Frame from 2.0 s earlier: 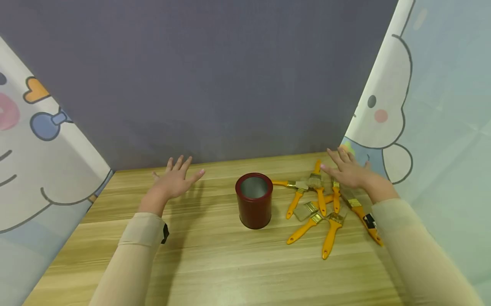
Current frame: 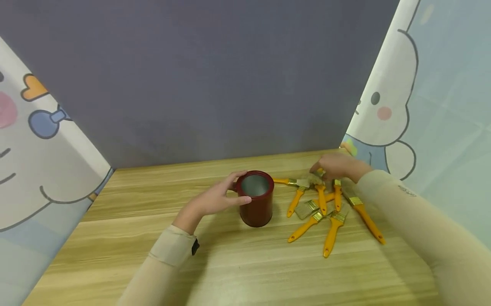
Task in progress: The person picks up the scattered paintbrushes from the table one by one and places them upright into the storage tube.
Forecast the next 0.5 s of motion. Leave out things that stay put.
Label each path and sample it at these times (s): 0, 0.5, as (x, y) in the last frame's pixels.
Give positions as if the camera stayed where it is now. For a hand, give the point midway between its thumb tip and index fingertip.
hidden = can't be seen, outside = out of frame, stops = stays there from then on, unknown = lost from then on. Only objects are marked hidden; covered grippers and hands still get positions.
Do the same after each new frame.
yellow-handled paintbrush: (320, 173) (310, 171)
right hand: (320, 180) (310, 167)

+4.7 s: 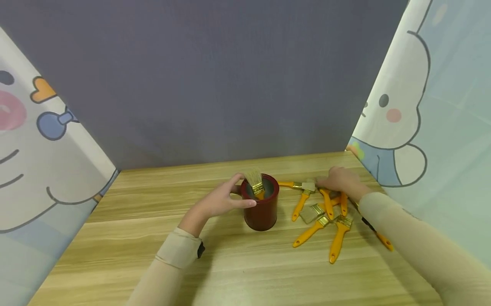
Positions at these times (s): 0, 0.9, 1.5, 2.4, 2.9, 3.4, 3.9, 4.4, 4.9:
yellow-handled paintbrush: (327, 199) (337, 196) (340, 190) (273, 177) (272, 189) (263, 186) (258, 187) (254, 191) (254, 191)
narrow yellow-handled paintbrush: (344, 202) (356, 200) (352, 195) (347, 194) (343, 192) stops
right hand: (327, 186) (324, 191) (324, 181) (275, 175) (287, 193) (274, 190) (264, 183) (284, 168) (346, 175)

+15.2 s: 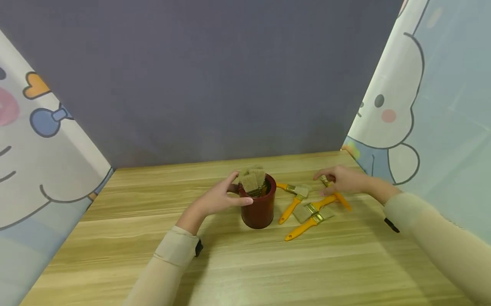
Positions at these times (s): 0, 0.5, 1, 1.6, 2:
wide yellow-handled paintbrush: (315, 207) (315, 207) (313, 209) (310, 208) (308, 178)
right hand: (319, 190) (317, 213) (311, 216) (309, 216) (314, 176)

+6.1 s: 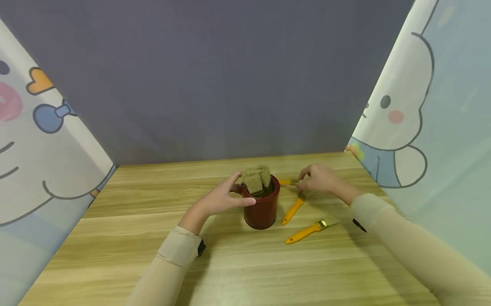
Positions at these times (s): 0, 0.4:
narrow yellow-handled paintbrush: (291, 182) (295, 156)
right hand: (299, 186) (309, 154)

